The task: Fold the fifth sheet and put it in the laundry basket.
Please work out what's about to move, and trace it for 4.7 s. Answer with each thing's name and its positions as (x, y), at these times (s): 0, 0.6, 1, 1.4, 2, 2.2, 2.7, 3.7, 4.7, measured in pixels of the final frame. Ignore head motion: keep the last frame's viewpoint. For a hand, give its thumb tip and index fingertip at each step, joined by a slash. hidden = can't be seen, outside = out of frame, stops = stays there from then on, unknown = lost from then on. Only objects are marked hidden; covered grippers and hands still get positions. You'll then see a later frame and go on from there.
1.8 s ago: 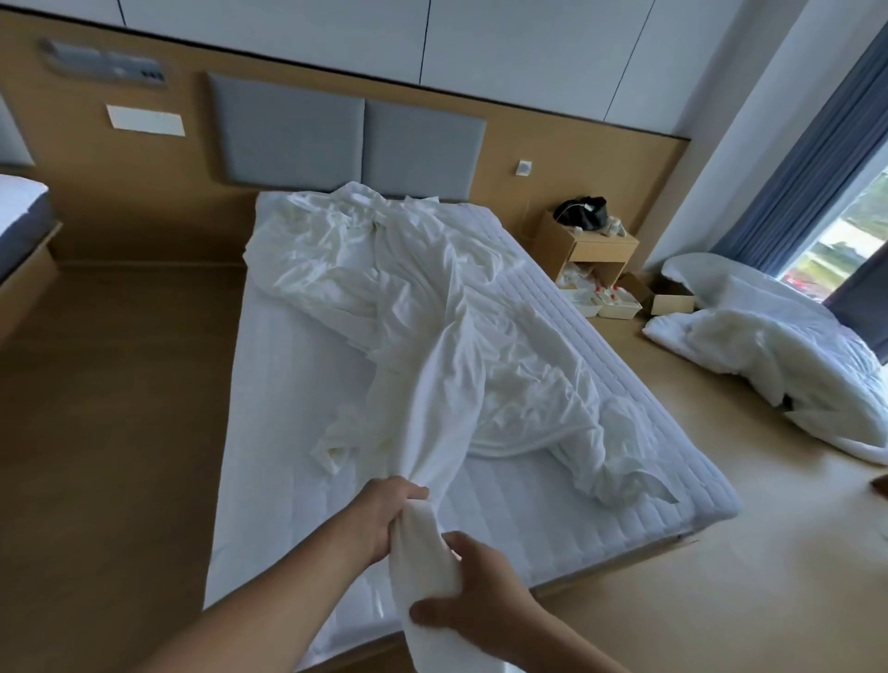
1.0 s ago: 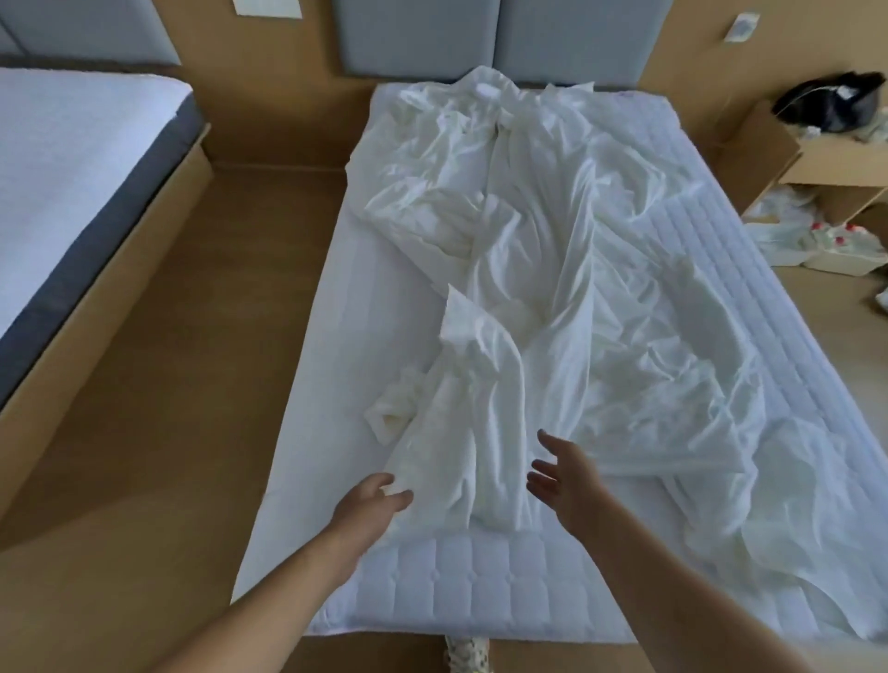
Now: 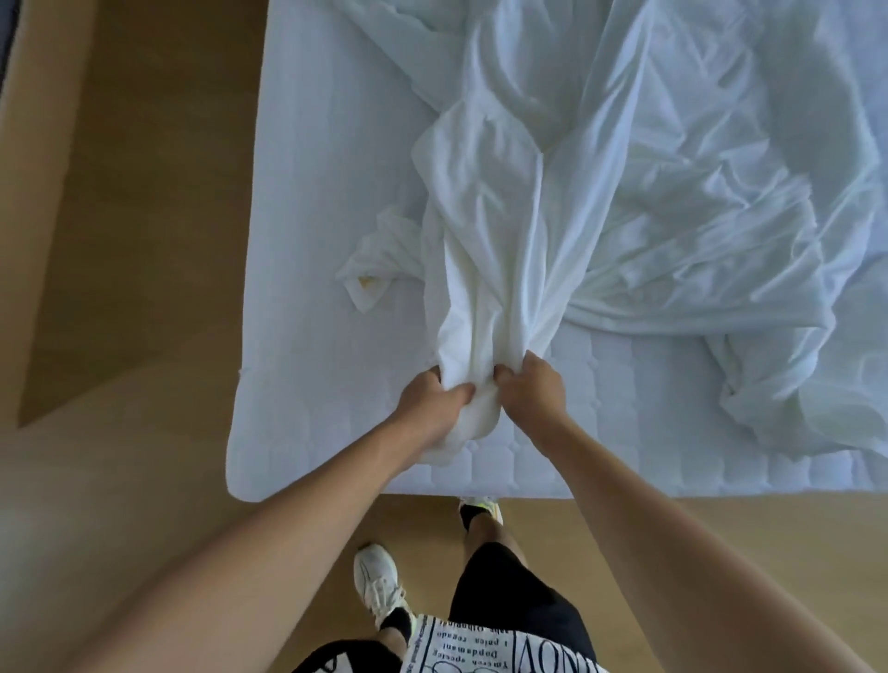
white bed sheet: (506, 222) (421, 398) (383, 390) (448, 230) (478, 199) (474, 241) (473, 262) (392, 344) (425, 214)
left hand: (471, 383)/(467, 376) outside/(401, 649) (344, 654)/(357, 587) (410, 299)/(435, 328) (400, 295)/(354, 290) (393, 314)/(332, 322) (411, 348)/(402, 349) (277, 438)/(282, 420) (362, 268)/(326, 287)
right hand: (505, 366)/(505, 369) (452, 627)/(464, 633) (416, 627)/(437, 623) (390, 443)/(476, 303) (511, 290)/(571, 253) (512, 344)/(543, 334) (501, 347)/(510, 360) (479, 444)/(487, 440) (469, 288)/(479, 291)

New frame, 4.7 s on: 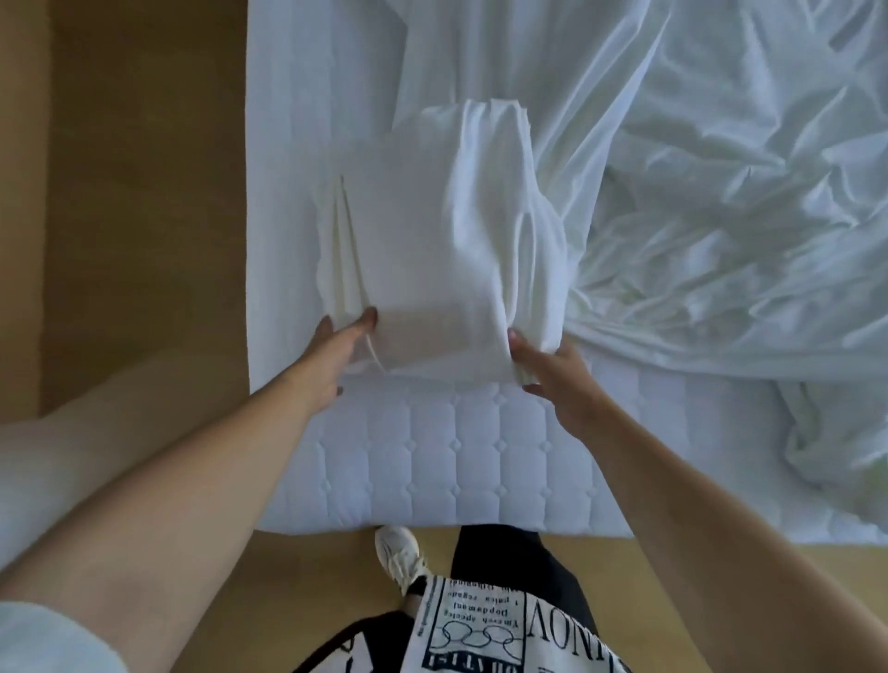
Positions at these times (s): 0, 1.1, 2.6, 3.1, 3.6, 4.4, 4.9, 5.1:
white bed sheet: (451, 236) (369, 646) (488, 273) (497, 290) (469, 370) (416, 549) (452, 386) (461, 350)
left hand: (376, 304)/(334, 314) outside/(309, 666) (405, 343)/(354, 309) (427, 335)/(406, 345) (409, 454)/(402, 455) (326, 567)/(317, 514) (449, 473)/(438, 392) (456, 432)/(446, 361)
right hand: (504, 333)/(514, 327) outside (479, 335)/(524, 270) (549, 369)/(558, 361) (524, 460)/(550, 433) (562, 638)/(543, 629) (485, 489)/(489, 418) (479, 434)/(494, 373)

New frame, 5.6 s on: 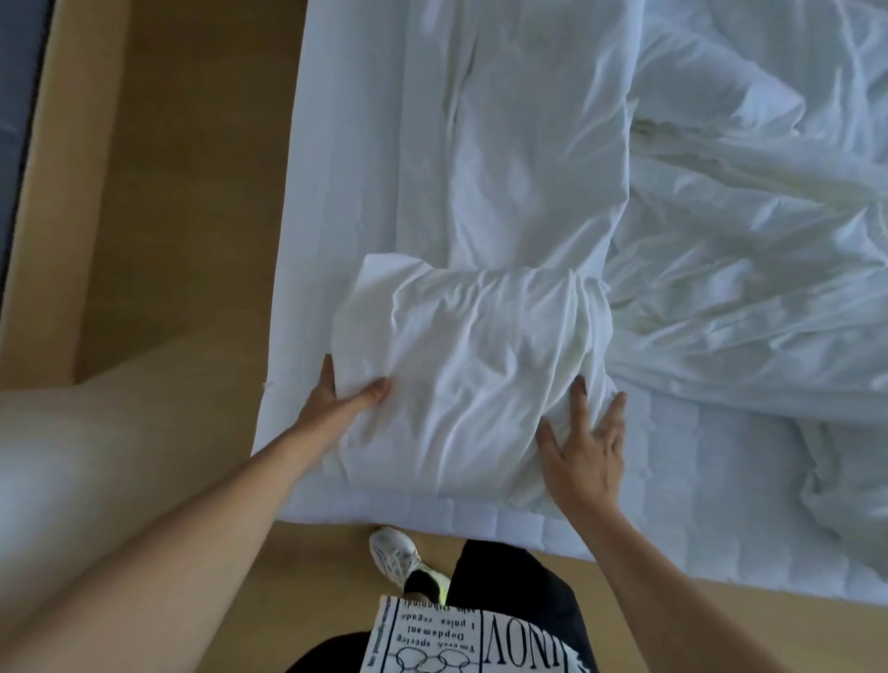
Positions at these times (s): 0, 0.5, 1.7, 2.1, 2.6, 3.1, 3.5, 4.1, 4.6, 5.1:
white bed sheet: (472, 347) (485, 354) (453, 463) (478, 359) (491, 346) (491, 379) (442, 562) (415, 455) (441, 317) (439, 313)
left hand: (392, 377)/(346, 352) (444, 373)/(440, 368) (377, 423)/(360, 367) (404, 350)/(366, 337) (402, 352)/(369, 369) (406, 385)/(415, 402) (357, 549)/(343, 573) (293, 381)/(318, 419) (431, 329)/(348, 295) (412, 318)/(327, 306)
right hand: (537, 421)/(577, 379) (520, 400)/(548, 371) (622, 500)/(596, 464) (521, 398)/(581, 353) (568, 421)/(603, 414) (569, 438)/(550, 441) (546, 600)/(542, 581) (568, 403)/(545, 435) (427, 282)/(520, 232) (446, 314)/(515, 266)

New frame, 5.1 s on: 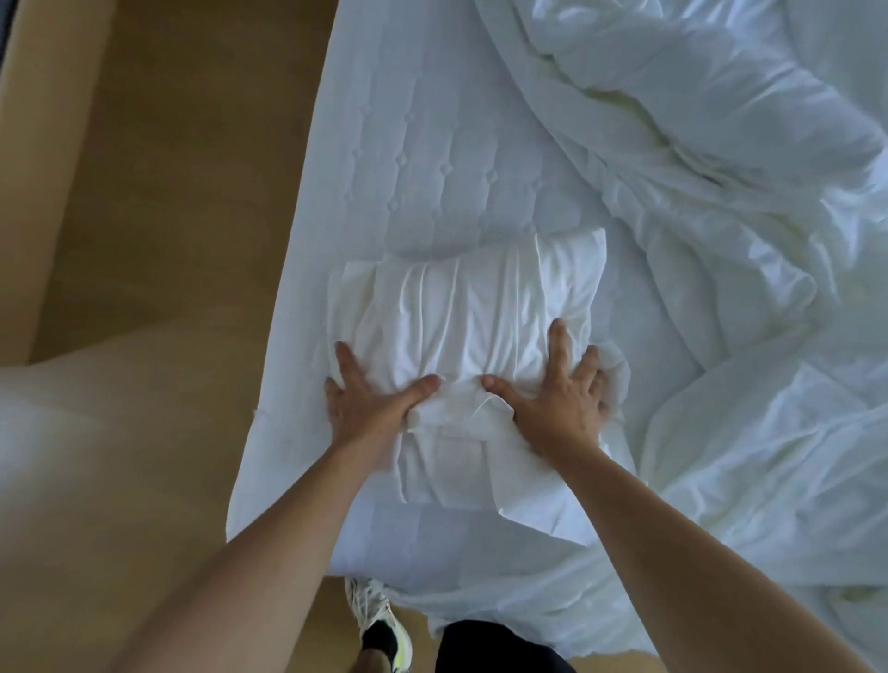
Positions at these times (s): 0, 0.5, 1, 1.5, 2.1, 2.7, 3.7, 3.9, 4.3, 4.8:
white bed sheet: (472, 368) (490, 371) (458, 371) (495, 387) (439, 409) (357, 411) (397, 358) (398, 336) (415, 339) (405, 320)
left hand: (444, 376)/(340, 342) (467, 367)/(438, 333) (432, 372)/(354, 314) (511, 342)/(468, 263) (449, 320)/(445, 315) (303, 302)/(305, 264) (445, 296)/(412, 254) (417, 265)/(380, 239) (429, 261)/(379, 236) (359, 225)/(361, 232)
right hand: (482, 373)/(559, 322) (531, 354)/(541, 327) (463, 366)/(499, 316) (510, 448)/(594, 441) (494, 416)/(502, 394) (356, 362)/(401, 320) (489, 314)/(513, 350) (469, 246)/(466, 297) (522, 300)/(559, 336) (430, 283)/(488, 287)

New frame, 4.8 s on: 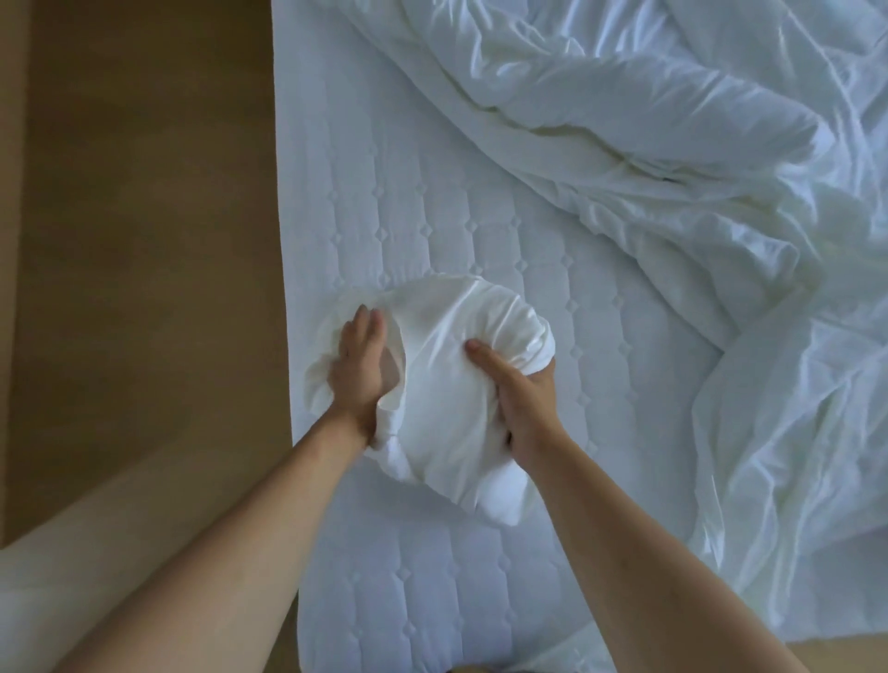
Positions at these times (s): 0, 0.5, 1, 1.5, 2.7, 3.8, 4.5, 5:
white bed sheet: (444, 389) (478, 396) (506, 379) (513, 382) hidden hidden hidden hidden
left hand: (383, 313)/(369, 314) (466, 381)/(424, 345) (521, 373)/(423, 359) (514, 362)/(423, 337) unknown
right hand: (463, 347)/(508, 332) (517, 355)/(510, 351) (505, 392)/(582, 340) (517, 376)/(574, 334) unknown

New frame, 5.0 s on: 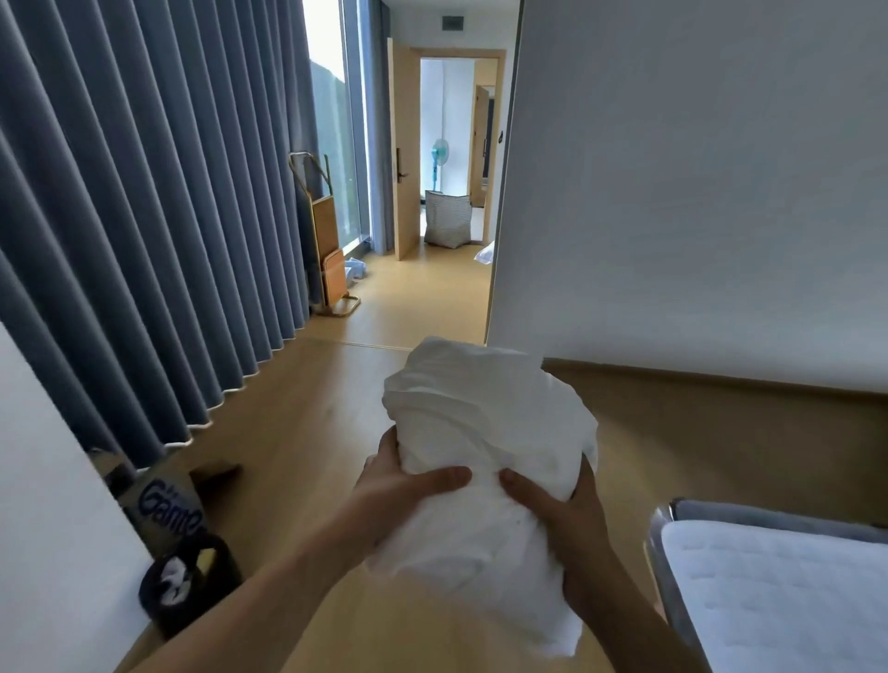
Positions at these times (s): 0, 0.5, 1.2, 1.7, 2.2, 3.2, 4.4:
white bed sheet: (488, 479) (428, 321) (415, 250) (414, 221) (420, 198) (429, 182) (447, 171)
left hand: (470, 472)/(424, 424) (418, 311)/(393, 305) (409, 240)/(399, 244) (410, 212)/(399, 218) (416, 190)/(411, 195) (427, 177)/(424, 179) (446, 166)/(443, 171)
right hand: (507, 480)/(558, 429) (435, 316)/(458, 302) (419, 242)/(437, 242) (418, 214)/(430, 216) (423, 193)/(434, 196) (431, 178)/(440, 182) (449, 168)/(455, 169)

